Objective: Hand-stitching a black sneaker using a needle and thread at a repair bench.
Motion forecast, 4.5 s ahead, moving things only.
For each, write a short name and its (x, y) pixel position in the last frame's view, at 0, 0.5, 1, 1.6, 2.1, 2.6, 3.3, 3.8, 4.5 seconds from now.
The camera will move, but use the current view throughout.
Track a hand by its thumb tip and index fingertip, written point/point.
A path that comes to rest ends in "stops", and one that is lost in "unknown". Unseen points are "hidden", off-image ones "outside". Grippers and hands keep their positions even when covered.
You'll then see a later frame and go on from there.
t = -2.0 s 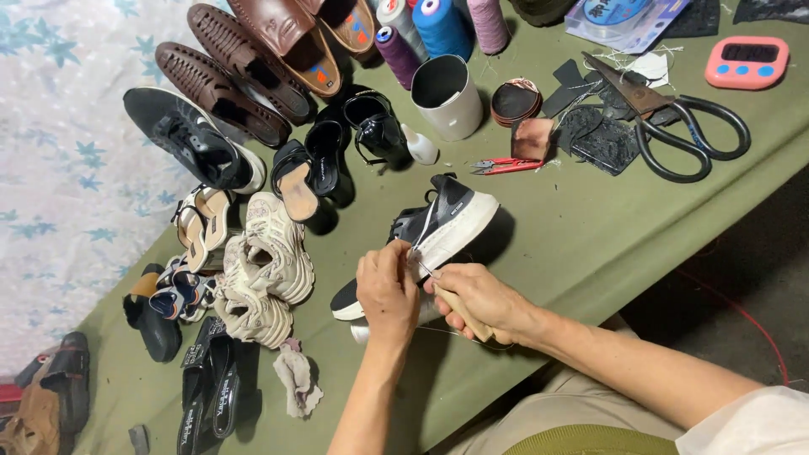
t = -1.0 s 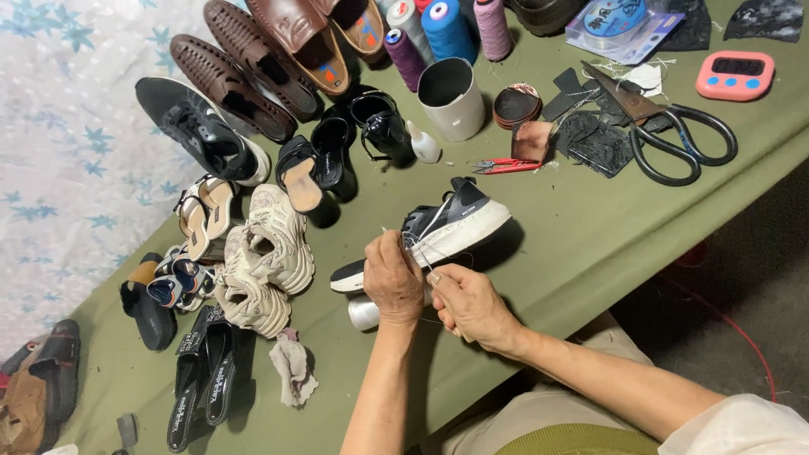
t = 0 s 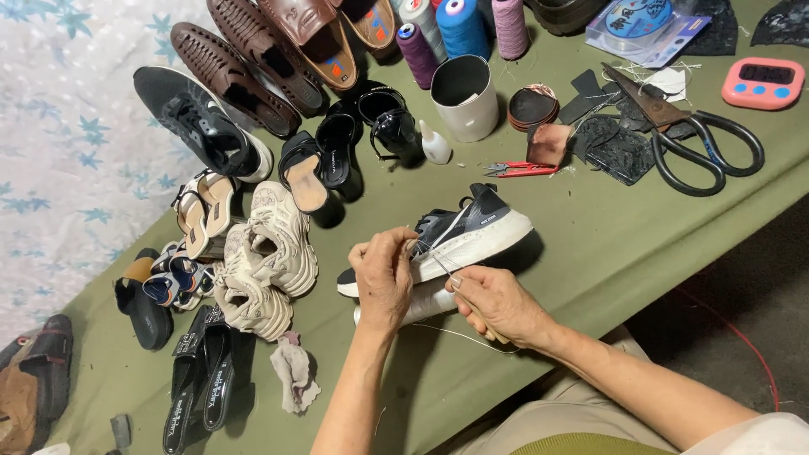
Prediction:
black sneaker with white sole: (445, 240) (448, 237) (449, 238) (447, 239) (444, 238) (426, 243) stops
left hand: (412, 240)/(416, 239) (433, 233)/(435, 233) (428, 234)/(431, 233) (409, 272)/(415, 265) (395, 253)/(398, 251) (397, 255)/(399, 253) (390, 252)/(384, 242) (404, 256)/(383, 243) (409, 267)/(414, 260)
right hand: (451, 275)/(449, 295) (454, 283)/(448, 293) (455, 284)/(450, 295) (454, 282)/(447, 294) (455, 287)/(448, 285) (430, 246)/(435, 240) (518, 235)/(518, 246) (419, 267)/(415, 263) (446, 245)/(441, 247)

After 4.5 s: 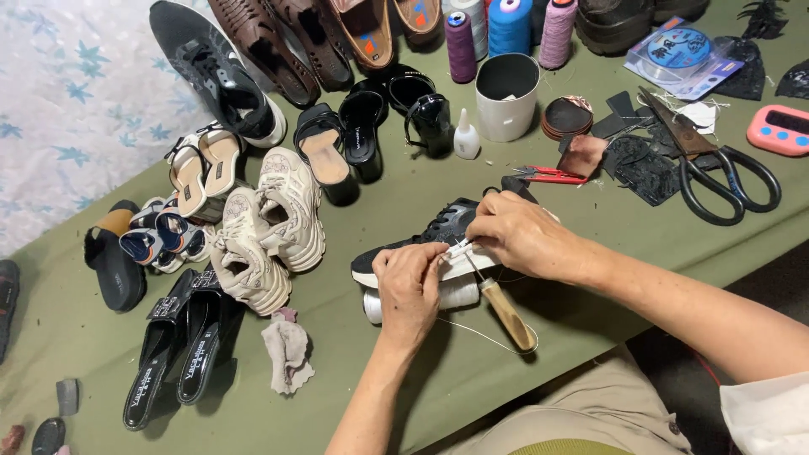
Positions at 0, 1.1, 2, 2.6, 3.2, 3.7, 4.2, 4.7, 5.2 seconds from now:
wooden-handled stitching awl: (503, 308) (492, 318) (485, 310) (492, 319) (492, 319) (484, 316) (496, 304) (498, 304) (507, 308)
left hand: (439, 256)/(446, 249) (454, 274)/(449, 268) (458, 283)/(461, 274) (446, 274)/(449, 269) (444, 280)/(441, 277) (456, 262)/(456, 265) (446, 249)/(448, 247) stops
right hand: (478, 239)/(473, 241) (480, 296)/(474, 297) (477, 289)/(469, 290) (459, 273)/(456, 269) (466, 282)/(458, 278) (477, 304)/(494, 302) (486, 315)/(503, 313) (487, 315)/(503, 309) (495, 322)/(515, 319)

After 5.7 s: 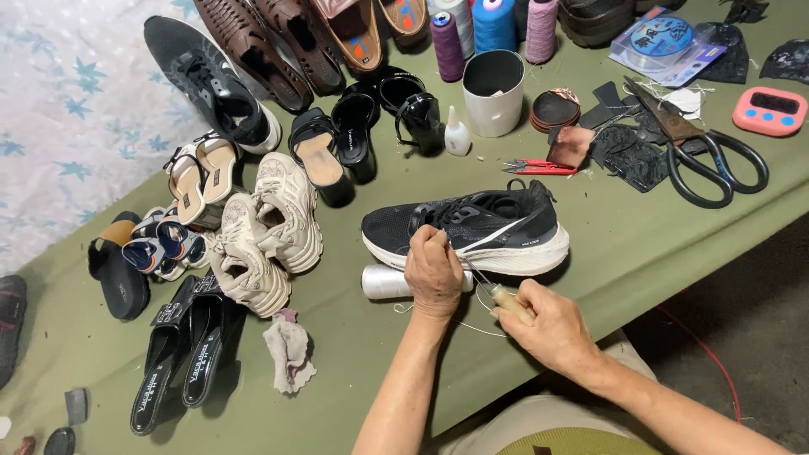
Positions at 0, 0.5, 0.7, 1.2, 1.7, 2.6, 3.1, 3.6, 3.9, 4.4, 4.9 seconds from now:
black sneaker with white sole: (466, 231) (468, 234) (468, 232) (467, 230) (467, 231) (467, 230) (466, 232) (464, 223) (455, 221) stops
wooden-handled stitching awl: (509, 302) (508, 306) (512, 325) (498, 323) (510, 334) (506, 314) (510, 315) (522, 337) (536, 336) (597, 194) (573, 209)
right hand: (498, 315)/(529, 315) (494, 315)/(532, 320) (501, 308)/(500, 325) (484, 278)/(470, 297) (476, 299)/(491, 302) (495, 316)/(511, 333) (500, 327)/(525, 338) (511, 348)/(532, 359) (531, 360)/(526, 306) (589, 212)/(591, 177) (474, 216)/(464, 216)

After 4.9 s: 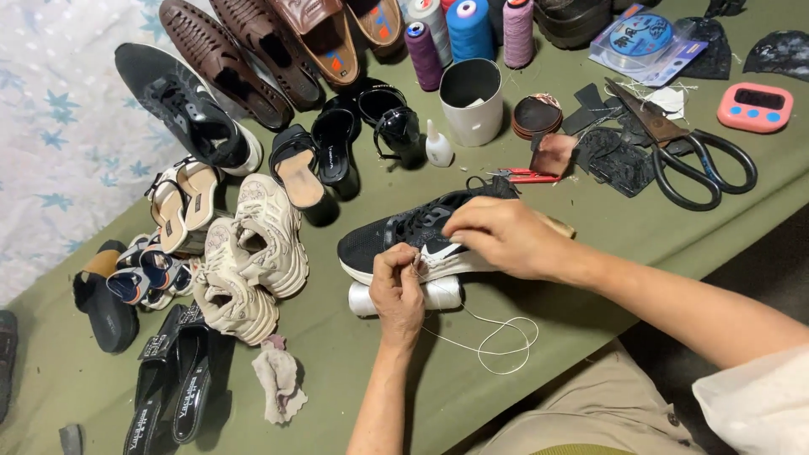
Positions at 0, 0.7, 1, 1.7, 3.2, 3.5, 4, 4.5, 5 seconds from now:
left hand: (408, 258)/(412, 259) (409, 259)/(415, 259) (410, 260)/(415, 260) (421, 300)/(426, 298) (407, 281)/(412, 262) (434, 273)/(435, 263) (437, 272)/(427, 261) (430, 274)/(423, 264) (425, 266)/(427, 260)
right hand: (454, 234)/(444, 234) (424, 257)/(424, 256) (426, 257)/(428, 257) (447, 236)/(445, 242) (445, 269)/(429, 270) (450, 267)/(438, 265) (440, 256)/(430, 251) (435, 251)/(427, 246) (443, 256)/(430, 252)

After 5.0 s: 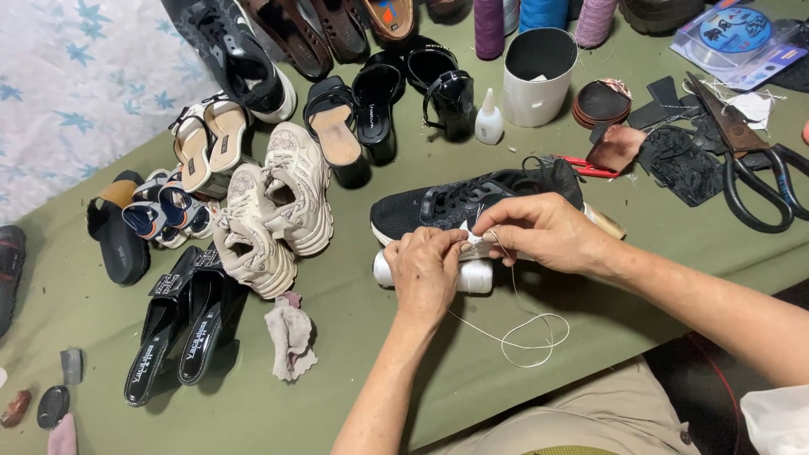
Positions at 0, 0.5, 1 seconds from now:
left hand: (461, 245)/(464, 238) (480, 237)/(475, 234) (473, 234)/(474, 235)
right hand: (488, 236)/(474, 230) (497, 287)/(484, 282) (492, 217)/(489, 220)

